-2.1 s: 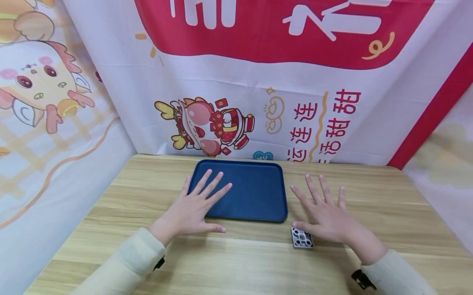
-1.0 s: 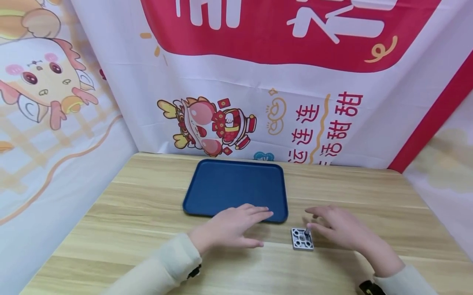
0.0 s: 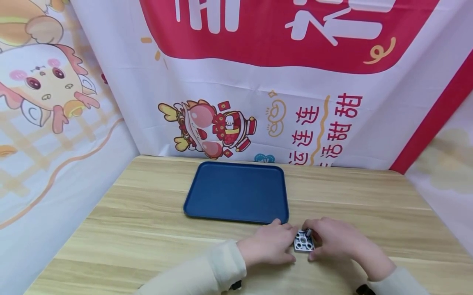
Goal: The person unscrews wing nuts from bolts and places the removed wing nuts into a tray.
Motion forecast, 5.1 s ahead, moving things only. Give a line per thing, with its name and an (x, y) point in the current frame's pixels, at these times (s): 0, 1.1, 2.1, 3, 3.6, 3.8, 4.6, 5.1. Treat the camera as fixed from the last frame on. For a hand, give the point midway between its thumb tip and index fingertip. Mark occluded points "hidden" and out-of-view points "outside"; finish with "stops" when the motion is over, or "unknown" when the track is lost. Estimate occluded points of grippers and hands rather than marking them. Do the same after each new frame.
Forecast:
square metal plate with bolt: (303, 242) (297, 238) (273, 199) (261, 178) (263, 179) (263, 177) (266, 173) (268, 172)
black wing nut: (307, 236) (301, 232) (279, 193) (266, 173) (272, 173) (270, 171) (272, 169) (275, 167)
left hand: (293, 245) (286, 242) (266, 187) (253, 170) (259, 174) (258, 174) (261, 175) (264, 174)
right hand: (301, 246) (296, 239) (270, 200) (258, 178) (263, 177) (267, 174) (268, 168) (269, 168)

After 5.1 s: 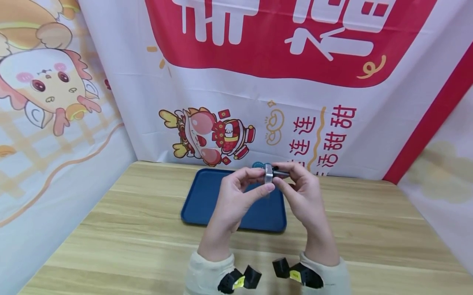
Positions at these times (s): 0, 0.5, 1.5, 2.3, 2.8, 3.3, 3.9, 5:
right hand: (270, 172) (271, 172) (277, 165) stops

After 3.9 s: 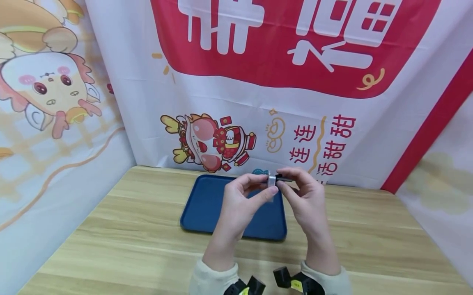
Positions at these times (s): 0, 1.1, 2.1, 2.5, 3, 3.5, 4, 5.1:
right hand: (276, 176) (277, 175) (277, 174) (288, 170) (285, 172) (280, 174) (275, 176) (286, 169)

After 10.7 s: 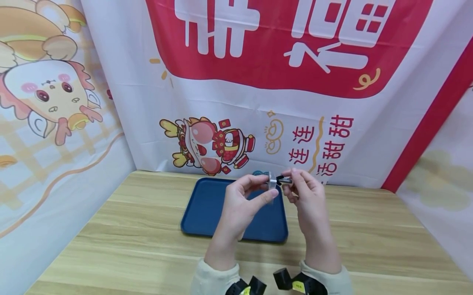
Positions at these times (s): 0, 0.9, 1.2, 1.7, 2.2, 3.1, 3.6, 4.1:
right hand: (284, 171) (275, 176) (273, 177) (273, 178) (285, 171) (278, 175) (274, 176) (273, 176)

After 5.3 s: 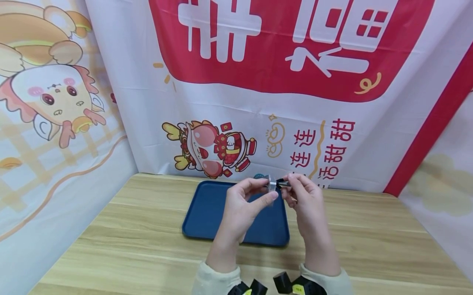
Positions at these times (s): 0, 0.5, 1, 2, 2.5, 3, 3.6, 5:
right hand: (284, 177) (280, 178) (275, 180) (287, 173) (283, 177) (280, 178) (275, 180) (282, 176)

